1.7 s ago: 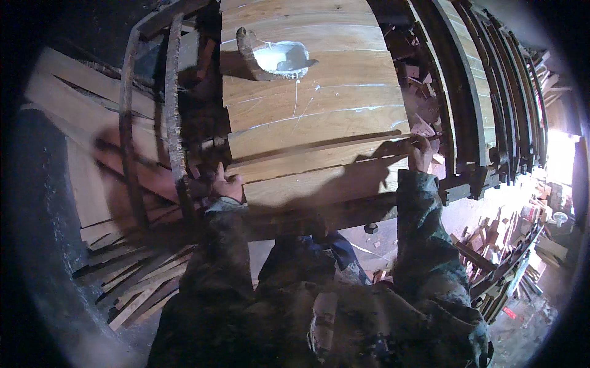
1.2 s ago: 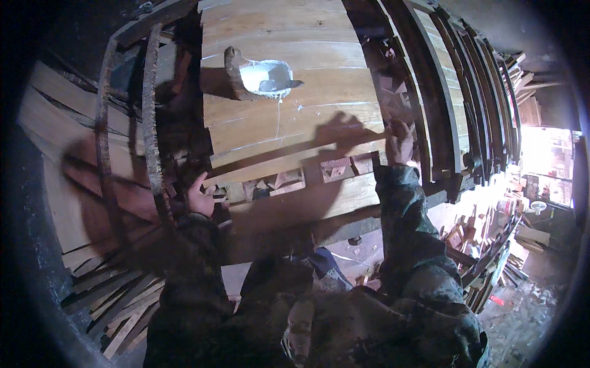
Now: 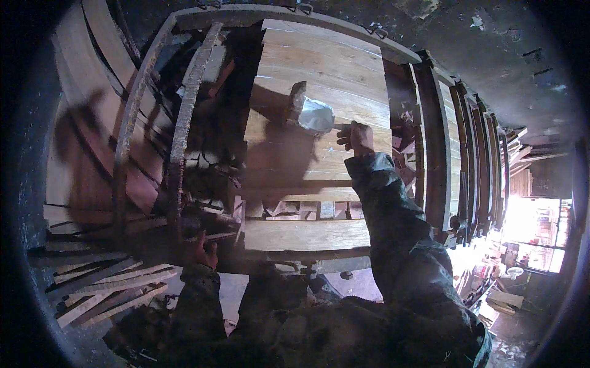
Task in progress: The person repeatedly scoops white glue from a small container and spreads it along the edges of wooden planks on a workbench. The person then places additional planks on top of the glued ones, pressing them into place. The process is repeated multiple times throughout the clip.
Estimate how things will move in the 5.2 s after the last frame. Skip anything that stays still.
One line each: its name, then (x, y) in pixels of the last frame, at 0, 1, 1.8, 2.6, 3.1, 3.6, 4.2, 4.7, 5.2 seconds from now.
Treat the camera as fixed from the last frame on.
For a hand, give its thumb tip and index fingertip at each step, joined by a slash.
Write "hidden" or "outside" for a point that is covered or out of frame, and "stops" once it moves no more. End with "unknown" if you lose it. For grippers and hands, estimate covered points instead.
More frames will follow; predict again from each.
glue brush: (336, 126) (301, 177) (287, 192) (369, 191) (389, 189) (352, 197) (383, 192) (287, 193) (229, 193)
left hand: (214, 242)/(204, 232) (207, 236)/(202, 229) (210, 237)/(204, 225) (196, 230)/(191, 222) (191, 229)/(186, 222) (195, 231)/(188, 223) (196, 235)/(190, 227) (200, 237)/(194, 226) (205, 240)/(199, 232)
right hand: (353, 120)/(341, 127) (321, 173)/(317, 175) (302, 187)/(301, 185) (382, 196)/(383, 193) (404, 196)/(409, 191) (361, 207)/(364, 204) (396, 201)/(398, 198) (279, 208)/(283, 195) (242, 205)/(240, 198)

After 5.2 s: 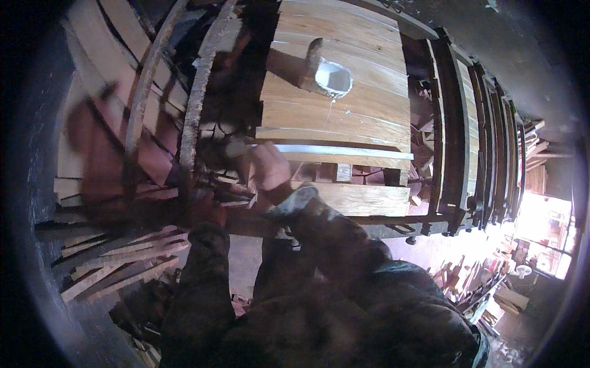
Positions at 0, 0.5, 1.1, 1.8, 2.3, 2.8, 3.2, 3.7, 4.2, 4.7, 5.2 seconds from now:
glue brush: (242, 149) (265, 149) (346, 160) (381, 158) (398, 162) (415, 163) (413, 178) (360, 167) (307, 152) (274, 147) (284, 162)
left hand: (216, 203)/(211, 195) (218, 200)/(212, 194) (214, 199)/(208, 194) (211, 198)/(205, 191) (209, 196)/(203, 189) (206, 195)/(202, 188) (205, 195)/(200, 188) (209, 201)/(204, 192) stops
right hand: (256, 161)/(254, 153) (276, 163)/(276, 151) (352, 173)/(351, 170) (389, 176)/(392, 173) (402, 181)/(401, 174) (418, 180)/(414, 177) (418, 188)/(413, 188) (374, 176)/(368, 176) (323, 158)/(315, 158) (296, 155)/(296, 153) (301, 173)/(302, 163)

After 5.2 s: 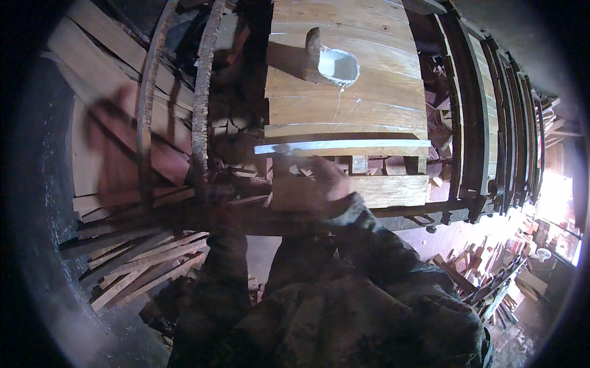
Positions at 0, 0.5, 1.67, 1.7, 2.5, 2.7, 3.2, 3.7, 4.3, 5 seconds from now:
narrow wooden plank: (346, 147) (346, 147) (349, 150) (350, 151) (363, 167) (355, 166) (363, 164) (344, 136) stops
wide wooden plank: (357, 190) (357, 190) (357, 190) (357, 190) (357, 190) (357, 190) (357, 190) (357, 193) (358, 161) (344, 159)
glue brush: (295, 161) (361, 73) (349, 73) (349, 73) (349, 73) (349, 73) (349, 73) (349, 73) (349, 73) (366, 77)
left hand: (231, 202)/(226, 193) (233, 204)/(229, 195) (251, 167)/(245, 155) (251, 169)/(244, 157) (255, 170)/(249, 163) (248, 174)/(239, 166) (245, 177)/(241, 170) (247, 185)/(238, 171) (248, 167)/(231, 149) (260, 164)/(260, 149)
right hand: (313, 170)/(314, 160) (382, 88)/(378, 79) (422, 160)/(424, 147) (422, 161)/(426, 148) (415, 172)/(418, 160) (418, 168)/(415, 167) (426, 167)/(420, 165) (420, 181)/(422, 171) (432, 167)/(437, 160) (374, 92)/(365, 77)

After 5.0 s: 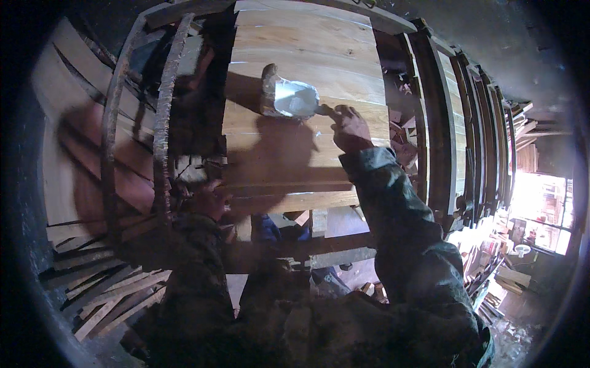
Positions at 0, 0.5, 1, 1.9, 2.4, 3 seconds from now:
glue brush: (326, 110) (303, 100) (320, 111) (277, 169) (233, 195) (269, 197)
left hand: (221, 200)/(220, 184) (226, 200)/(223, 186) (210, 220)/(205, 209) (213, 234)/(204, 227) (202, 232)/(198, 224) (201, 231)/(196, 225)
right hand: (335, 124)/(326, 109) (310, 101)/(308, 101) (343, 114)/(338, 116) (309, 165)/(301, 163) (245, 183)/(245, 181) (294, 186)/(294, 184)

